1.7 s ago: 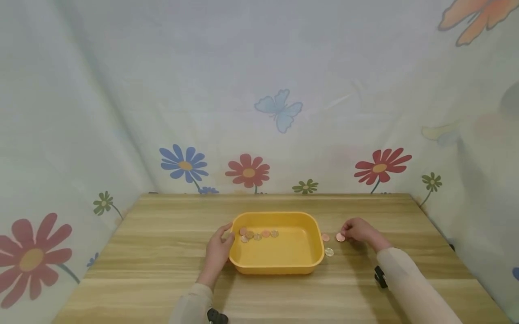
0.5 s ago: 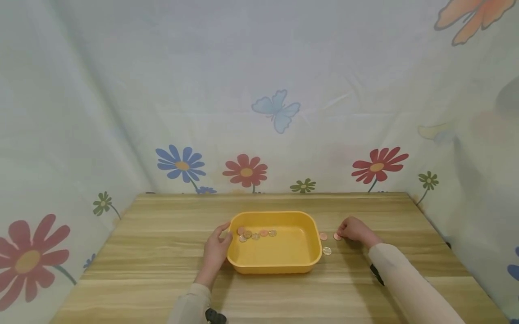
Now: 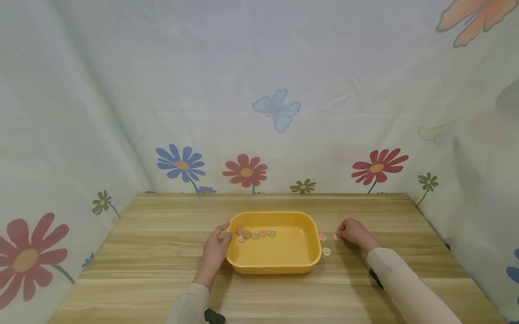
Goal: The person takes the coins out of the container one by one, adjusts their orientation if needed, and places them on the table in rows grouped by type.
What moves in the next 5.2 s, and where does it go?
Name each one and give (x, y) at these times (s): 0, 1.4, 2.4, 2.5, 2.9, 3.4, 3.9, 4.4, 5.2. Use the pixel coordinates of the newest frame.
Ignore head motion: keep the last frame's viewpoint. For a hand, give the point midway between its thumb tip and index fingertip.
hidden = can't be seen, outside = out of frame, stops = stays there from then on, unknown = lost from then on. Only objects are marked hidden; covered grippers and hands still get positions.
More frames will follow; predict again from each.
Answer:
right hand: (332, 233) (308, 204) (264, 211) (262, 212) (256, 221) (254, 230) (252, 234) (252, 237) (255, 226)

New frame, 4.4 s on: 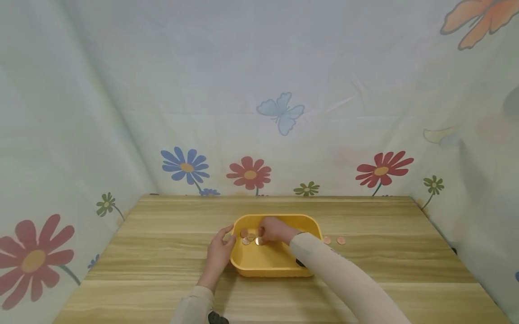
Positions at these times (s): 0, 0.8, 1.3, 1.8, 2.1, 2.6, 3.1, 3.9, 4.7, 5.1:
pale gold coin: (259, 240) (260, 233) (266, 224) (284, 228) (293, 233) (307, 238) (322, 242) (344, 252) stops
right hand: (256, 239) (259, 228) (264, 220) (281, 222) (289, 227) (302, 233) (317, 237) (339, 247) (341, 251) (341, 251)

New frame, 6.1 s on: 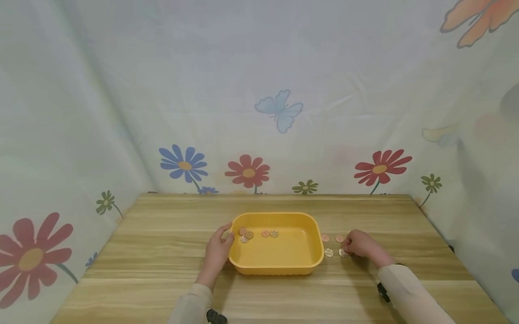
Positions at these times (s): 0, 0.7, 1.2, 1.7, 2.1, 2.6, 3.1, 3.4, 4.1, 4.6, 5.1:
right hand: (340, 250) (339, 248) (328, 227) (306, 214) (287, 211) (268, 214) (254, 222) (249, 228) (246, 232) (245, 235) (251, 234)

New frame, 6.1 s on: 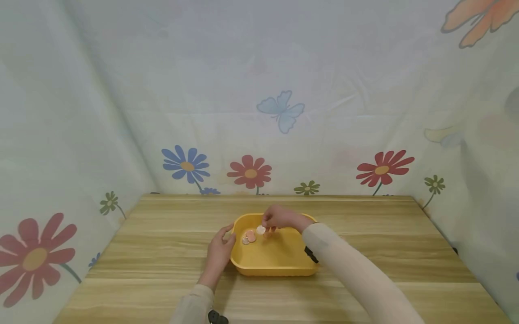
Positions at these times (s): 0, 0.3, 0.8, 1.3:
pale gold coin: (260, 229) (266, 226) (285, 225) (304, 234)
right hand: (260, 225) (265, 222) (282, 221) (300, 228)

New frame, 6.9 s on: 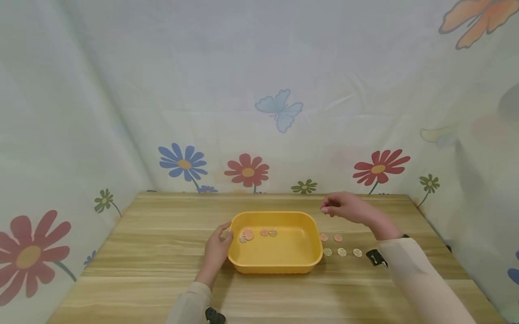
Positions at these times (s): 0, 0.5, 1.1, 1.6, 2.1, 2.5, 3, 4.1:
right hand: (315, 210) (290, 208) (267, 213) (256, 221) (251, 226) (249, 230) (244, 234) (248, 232)

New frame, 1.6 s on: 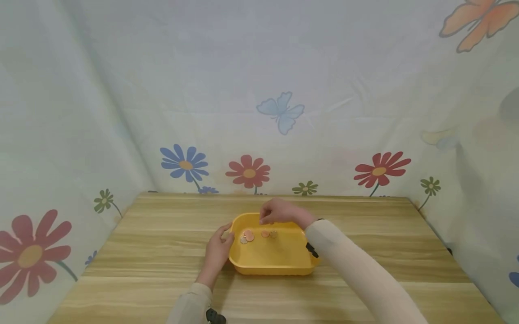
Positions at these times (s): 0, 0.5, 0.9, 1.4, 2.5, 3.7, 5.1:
pink copper coin: (249, 236) (249, 236) (249, 236) (250, 236) (250, 236) (271, 225) (313, 235)
right hand: (257, 222) (252, 227) (249, 231) (244, 235) (248, 232) (269, 221) (308, 231)

